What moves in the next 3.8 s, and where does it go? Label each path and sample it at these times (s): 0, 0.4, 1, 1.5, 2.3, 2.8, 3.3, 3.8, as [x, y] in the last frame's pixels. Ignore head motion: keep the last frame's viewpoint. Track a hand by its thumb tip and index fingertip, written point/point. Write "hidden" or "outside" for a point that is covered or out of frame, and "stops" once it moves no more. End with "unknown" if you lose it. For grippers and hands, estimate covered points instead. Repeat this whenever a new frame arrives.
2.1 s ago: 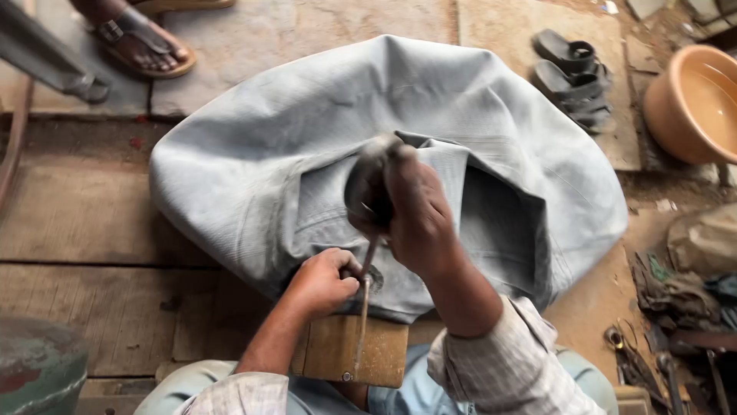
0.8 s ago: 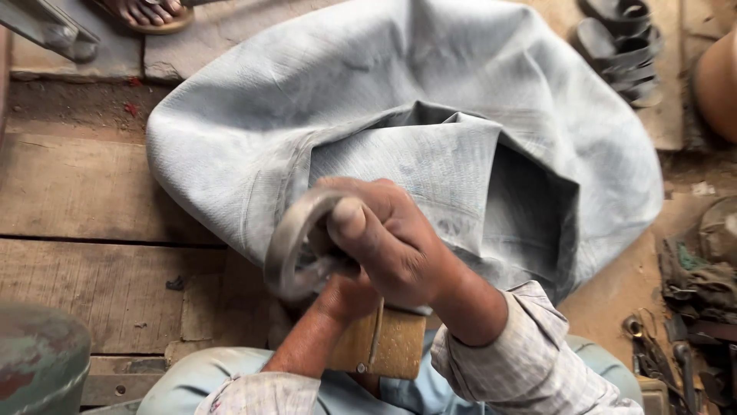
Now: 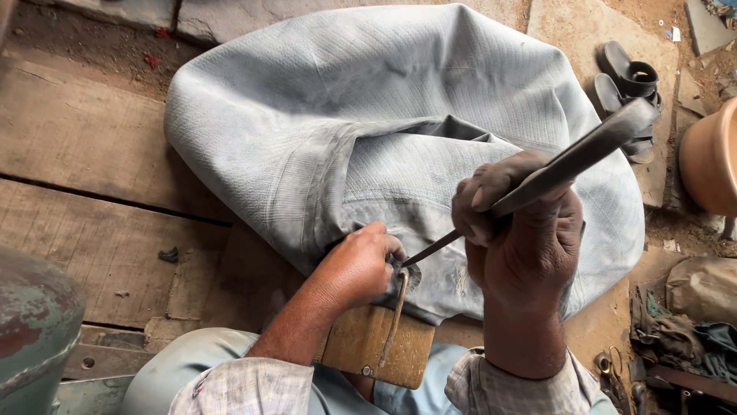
metal rod with loop handle: [507, 205] [497, 188] [499, 220] [602, 297] [614, 357] [611, 356] [624, 346] [667, 357]
large grey inner tube with valve stem: [403, 150] [397, 144] [406, 144] [421, 150] [420, 151] [424, 149] [425, 146] [418, 148]
left hand: [389, 271]/[398, 262] [395, 267]/[398, 262] [388, 271]/[394, 265] [394, 274]/[399, 267] [392, 278]/[398, 269] [395, 281]/[397, 268] [391, 279]/[397, 275] [383, 277]/[394, 276]
right hand: [565, 188]/[489, 205] [549, 164]/[483, 184] [535, 227]/[473, 232] [668, 309]/[631, 270] outside outside outside/[706, 337] outside/[715, 286]

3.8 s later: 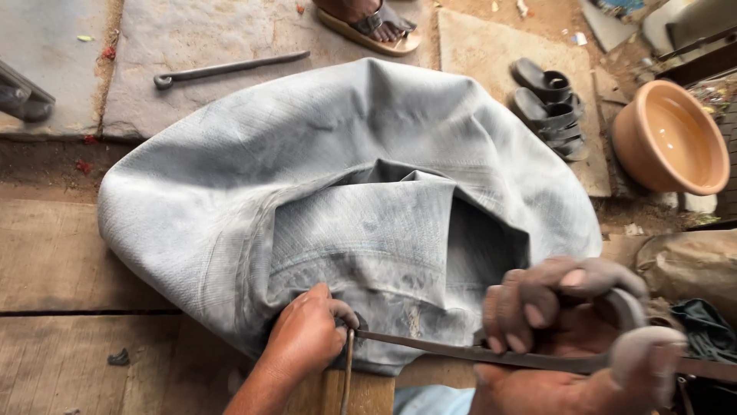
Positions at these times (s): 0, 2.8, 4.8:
metal rod with loop handle: [541, 362] [447, 366] [571, 323]
large grey inner tube with valve stem: [351, 202] [302, 228] [331, 210]
left hand: [340, 333]/[351, 330] [386, 339]/[401, 318] [360, 313]/[368, 303]
right hand: [689, 352]/[573, 286] outside [695, 297]/[699, 321]

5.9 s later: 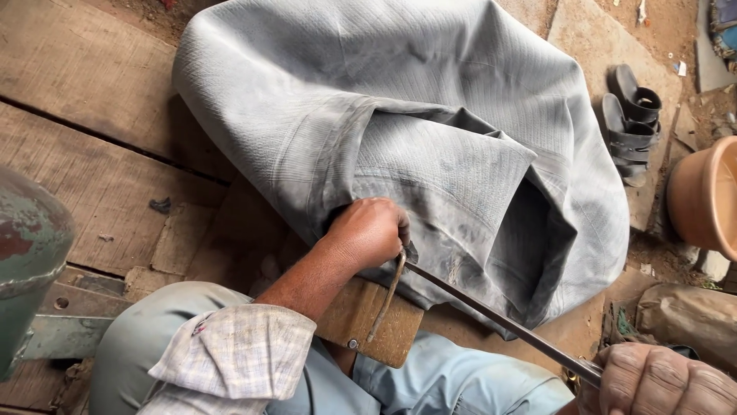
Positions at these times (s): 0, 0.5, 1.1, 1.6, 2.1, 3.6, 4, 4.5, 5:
metal rod with loop handle: hidden hidden [529, 359] [540, 374] [564, 354] [582, 337] [583, 317] [605, 301] [613, 282]
large grey inner tube with valve stem: [409, 136] [412, 137] [412, 137] [412, 137] [412, 137] [426, 144] [427, 142] [431, 137] [437, 134]
left hand: [393, 248]/[401, 245] [483, 329]/[484, 295] [505, 291]/[456, 305] [497, 294]/[454, 317] [482, 308]/[458, 293] [389, 266]/[392, 259] stops

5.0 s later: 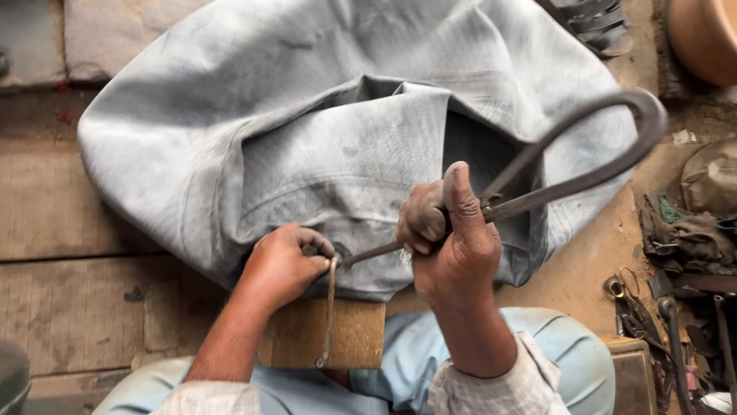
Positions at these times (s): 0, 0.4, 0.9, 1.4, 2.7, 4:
metal rod with loop handle: [478, 216] [459, 198] [403, 178] [379, 173] [375, 162] [446, 198]
large grey inner tube with valve stem: [351, 115] [356, 122] [346, 127] [346, 124] [320, 130] [354, 121]
flat metal file: hidden hidden [310, 198] [383, 222] stops
right hand: [470, 171]/[443, 224] [448, 156]/[428, 220] [343, 160]/[367, 207] [332, 182]/[342, 215] [318, 143]/[325, 205] [418, 175]/[403, 216]

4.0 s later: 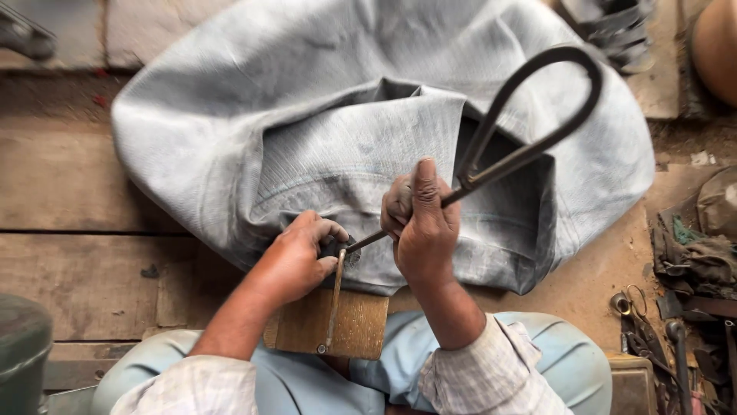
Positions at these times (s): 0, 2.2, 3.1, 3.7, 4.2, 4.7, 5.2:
metal rod with loop handle: [461, 193] [487, 221] stops
large grey inner tube with valve stem: [374, 118] hidden [454, 139] [432, 139] [370, 144] [354, 153] [352, 150]
small metal washer: hidden hidden hidden hidden [323, 358] [329, 328] [334, 259]
right hand: [433, 166]/[417, 205] [522, 408]/[544, 404] [485, 360]/[481, 360] [508, 356]/[502, 336] [331, 362]/[331, 354] [337, 335]/[340, 323] [351, 254]/[354, 240]

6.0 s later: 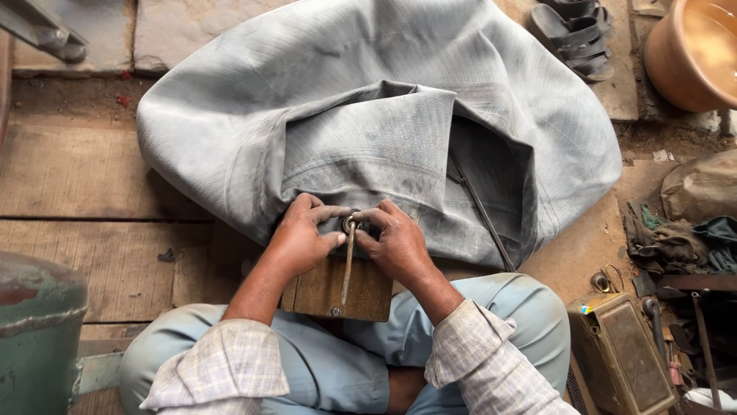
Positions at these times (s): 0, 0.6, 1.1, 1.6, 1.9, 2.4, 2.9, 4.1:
large grey inner tube with valve stem: [378, 118] [383, 115] [385, 115] [384, 109] [385, 116] [378, 121] [364, 125] [369, 128]
small metal washer: [351, 224] [349, 220] [347, 225] [348, 216] [347, 218] [350, 238] hidden [360, 288]
left hand: [344, 239]/[346, 213] [343, 229]/[330, 217] [346, 235]/[319, 219] [344, 226]/[340, 211] [341, 225]/[341, 215] [339, 244]/[344, 237] [332, 235]/[344, 216] [337, 238]/[349, 219]
right hand: [353, 235]/[356, 220] [356, 220]/[355, 214] [358, 228]/[367, 213] [354, 221]/[365, 207] [361, 230]/[361, 214] [354, 245]/[358, 238] [342, 363]/[340, 355] [366, 293]/[369, 274]

